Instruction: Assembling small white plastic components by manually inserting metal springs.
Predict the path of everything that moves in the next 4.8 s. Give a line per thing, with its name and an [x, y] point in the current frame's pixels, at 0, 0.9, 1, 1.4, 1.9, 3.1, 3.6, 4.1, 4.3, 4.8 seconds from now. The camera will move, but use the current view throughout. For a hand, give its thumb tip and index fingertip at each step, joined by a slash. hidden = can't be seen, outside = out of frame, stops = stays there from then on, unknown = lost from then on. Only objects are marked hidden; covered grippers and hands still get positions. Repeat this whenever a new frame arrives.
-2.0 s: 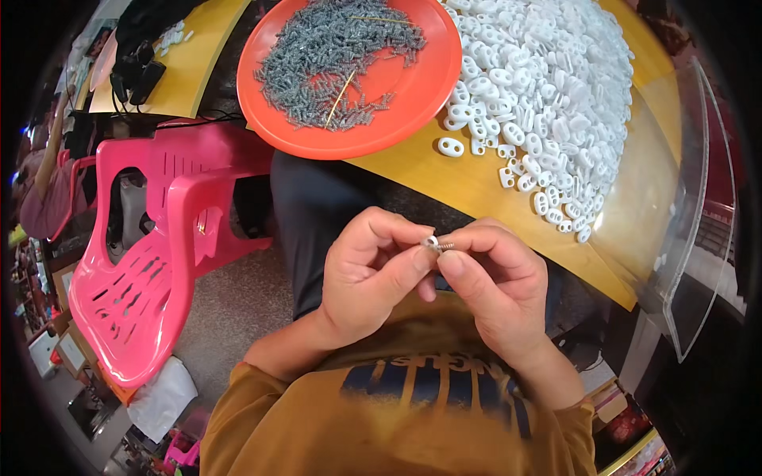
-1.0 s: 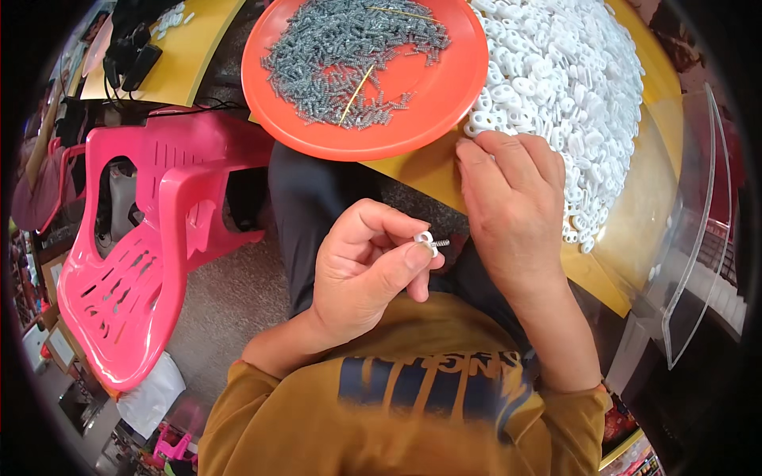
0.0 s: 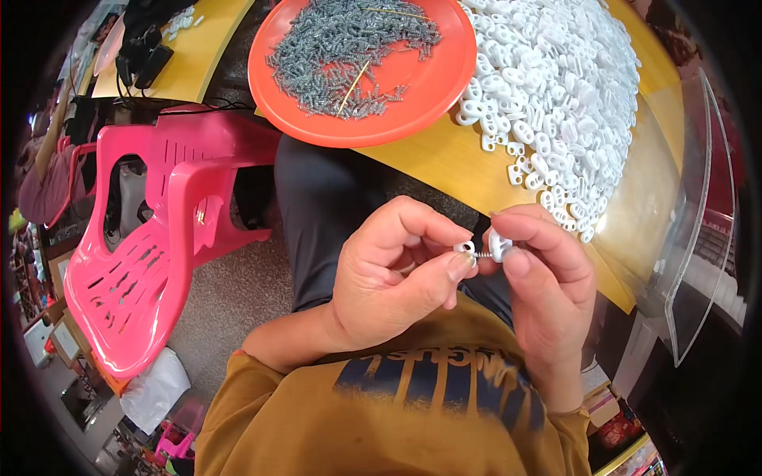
small white plastic insert: [466, 251] [460, 246] [459, 244] [465, 253] [467, 255] [471, 267] [469, 268] [466, 268] [470, 268] [476, 267]
white oval plastic shell: [497, 246] [489, 248] [490, 246] [487, 253] stops
left hand: [459, 261]/[458, 237] [457, 252]/[452, 236] [457, 253]/[452, 236] [460, 262]/[459, 244] [462, 269]/[463, 252] [459, 282]/[468, 256] [456, 283]/[460, 257] [459, 284]/[455, 259] [460, 278]/[460, 239] [467, 282]/[484, 231]
right hand: [518, 257]/[497, 219] [494, 263]/[488, 230] [492, 263]/[491, 226] [495, 261]/[493, 228] [493, 264]/[480, 235] [484, 274]/[486, 238] [484, 278]/[485, 237] [484, 278]/[480, 238] [486, 275]/[483, 235] [491, 268]/[493, 240]

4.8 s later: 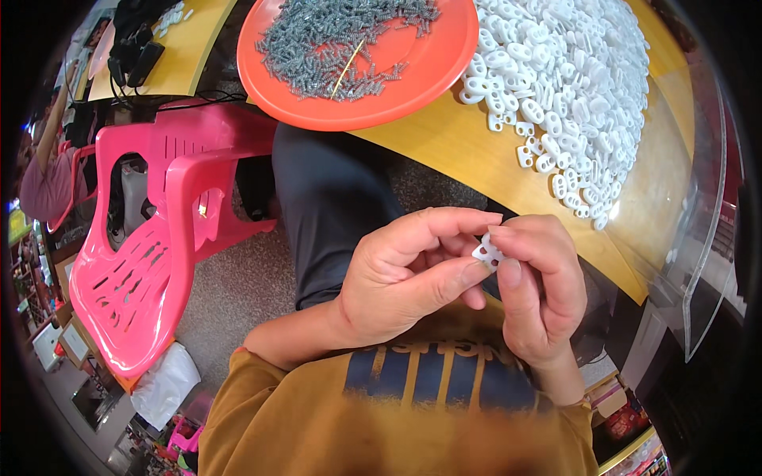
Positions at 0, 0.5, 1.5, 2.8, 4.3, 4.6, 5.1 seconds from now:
small white plastic insert: [485, 256] [489, 261] [495, 268] [523, 234] hidden hidden hidden
white oval plastic shell: [493, 246] [499, 249] [498, 261] [525, 222] hidden hidden hidden
small white plastic insert: [582, 211] [582, 211] [582, 211] [582, 211] [572, 228] [566, 241] [462, 220]
left hand: [474, 273]/[492, 217] [467, 270]/[490, 224] [478, 278]/[490, 245] [515, 222]/[523, 200] [536, 243]/[565, 235] [539, 250]/[554, 248] [450, 226]/[463, 204]
right hand: [501, 257]/[502, 226] [483, 281]/[499, 229] [486, 278]/[495, 243] [485, 277]/[504, 252] unknown

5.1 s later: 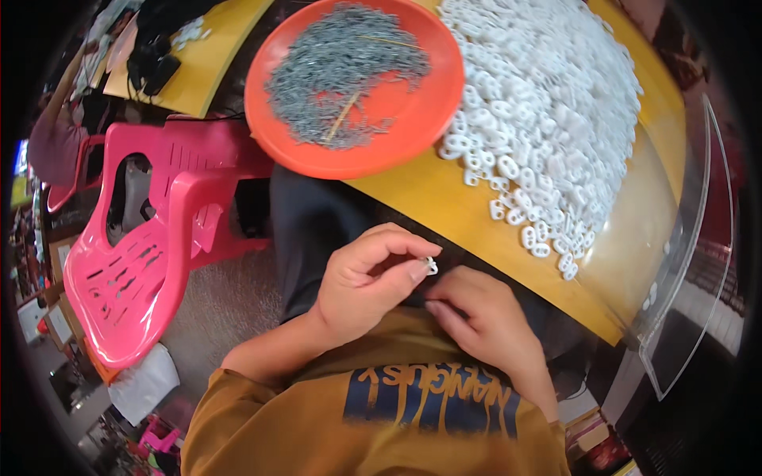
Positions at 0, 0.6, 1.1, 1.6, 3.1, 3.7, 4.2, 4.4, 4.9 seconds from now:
small white plastic insert: [430, 265] [402, 233] [406, 228] [403, 224] [428, 313] [434, 312] [425, 297] stops
small metal spring: hidden hidden hidden [408, 161] [441, 312] [442, 310] [442, 301] [445, 299] [431, 291]
left hand: [420, 269]/[433, 250] [398, 236]/[404, 227] [399, 227]/[409, 224] [398, 224]/[405, 221] [416, 320]/[436, 296] [419, 313]/[436, 297] [415, 300]/[432, 275] [417, 299]/[433, 277] [415, 295]/[426, 277]
right hand: [438, 306]/[436, 296] [419, 132]/[404, 117] [428, 141]/[416, 130] [430, 162]/[428, 142] [454, 318]/[465, 297] [449, 311]/[460, 308] [446, 312]/[459, 286] [445, 312]/[454, 288] [435, 299]/[439, 295]

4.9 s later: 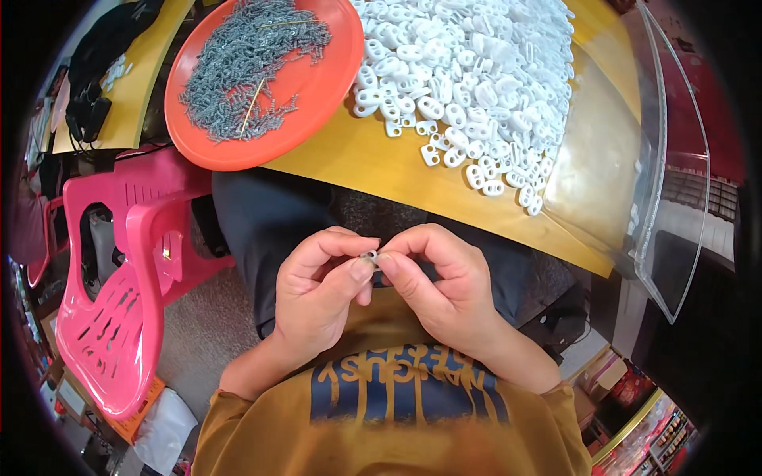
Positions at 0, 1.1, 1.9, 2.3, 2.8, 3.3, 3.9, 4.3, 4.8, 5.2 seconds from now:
small white plastic insert: [370, 259] [397, 258] [425, 279] [420, 275] [417, 269] [417, 270] [420, 263] [424, 274] [425, 276] [413, 251]
small metal spring: [379, 257] [412, 257] [444, 278] [437, 275] [432, 268] hidden hidden hidden hidden hidden
white oval plastic shell: [493, 188] [496, 212] [463, 257] [454, 265] [448, 263] [438, 263] [436, 254] [437, 260] [430, 263] [415, 241]
left hand: [364, 265]/[370, 244] [386, 261]/[397, 241] [416, 284]/[431, 258] [412, 283]/[428, 259] [410, 274]/[423, 252] [412, 280]/[424, 256] [409, 274]/[412, 239] [408, 285]/[420, 242] [406, 284]/[415, 239] [396, 257]/[410, 220]
right hand: [385, 265]/[390, 260] [496, 221]/[505, 205] [481, 255]/[466, 230] [470, 269]/[465, 236] [455, 273]/[455, 246] [446, 273]/[446, 246] [443, 273]/[439, 228] [444, 276]/[437, 233] [441, 279]/[431, 232] [418, 271]/[414, 217]

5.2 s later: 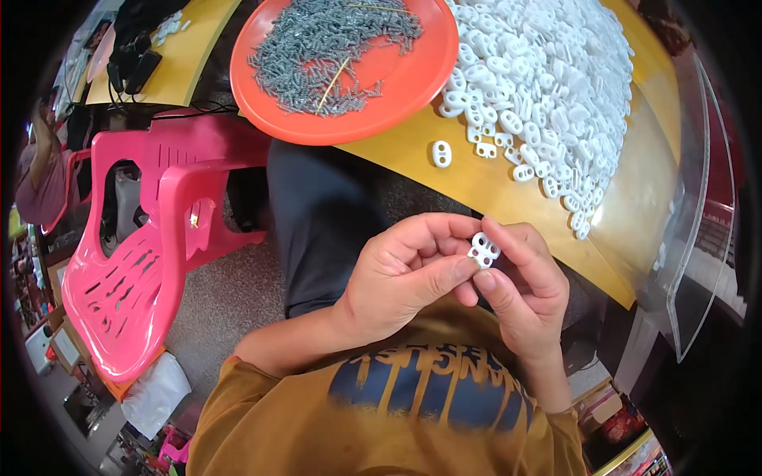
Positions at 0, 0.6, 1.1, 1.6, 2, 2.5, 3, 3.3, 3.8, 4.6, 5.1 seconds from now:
small white plastic insert: [480, 256] [465, 262] [469, 275] [478, 276] [492, 275] [730, 264] hidden hidden hidden hidden hidden
white oval plastic shell: [486, 246] [469, 249] [472, 265] [481, 270] [494, 268] [731, 261] hidden hidden hidden hidden hidden
white oval plastic shell: [442, 154] [442, 154] [442, 154] [442, 154] [442, 154] [442, 154] [442, 154] [433, 144] [509, 193] [517, 178] [517, 178]
small white plastic insert: [486, 150] [486, 150] [486, 150] [486, 150] [486, 150] [486, 150] [486, 150] [486, 150] [486, 150] [459, 178] [449, 183]
left hand: [465, 259]/[480, 225] [449, 274]/[460, 233] [450, 290]/[461, 253] [461, 287]/[469, 264] [470, 270]/[479, 249] [710, 251]/[722, 241] [398, 176]/[399, 151] [424, 164]/[425, 137] [486, 212]/[503, 177] [434, 197]/[451, 179] [433, 209]/[443, 186]
right hand: [479, 275]/[488, 223] [470, 275]/[467, 219] [472, 283]/[468, 240] [487, 283]/[479, 245] [486, 289]/[505, 233] [476, 303]/[480, 285] [462, 280]/[459, 262] [451, 273]/[446, 257] [502, 252]/[508, 229] [504, 234]/[513, 207] [514, 208]/[518, 179]

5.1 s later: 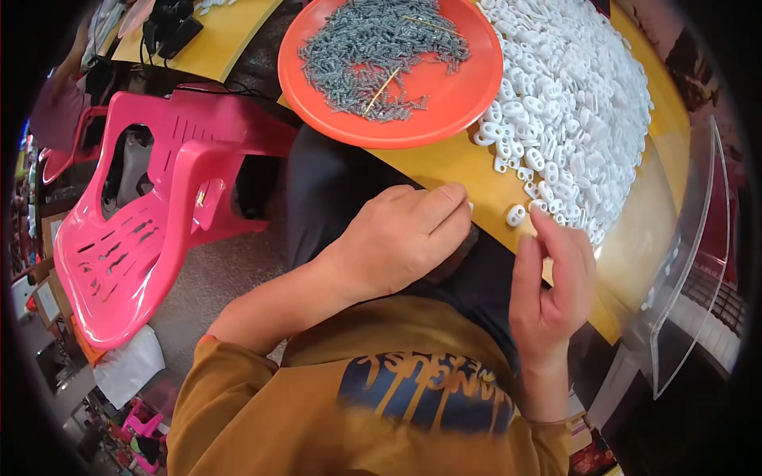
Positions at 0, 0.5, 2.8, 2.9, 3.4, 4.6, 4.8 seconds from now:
small white plastic insert: [469, 206] [458, 196] [478, 266] [483, 266] [453, 252] [442, 228] [448, 226]
left hand: [449, 227]/[463, 207] [439, 206]/[447, 194] [460, 265]/[472, 257] [468, 266]/[480, 258] [439, 256]/[450, 245] [426, 223]/[439, 212] [432, 223]/[444, 210]
right hand: [525, 237]/[534, 212] [519, 191]/[517, 171] [630, 398]/[660, 377] [591, 446]/[629, 425] [520, 250]/[531, 234] [500, 210]/[516, 179] [489, 206]/[504, 173]

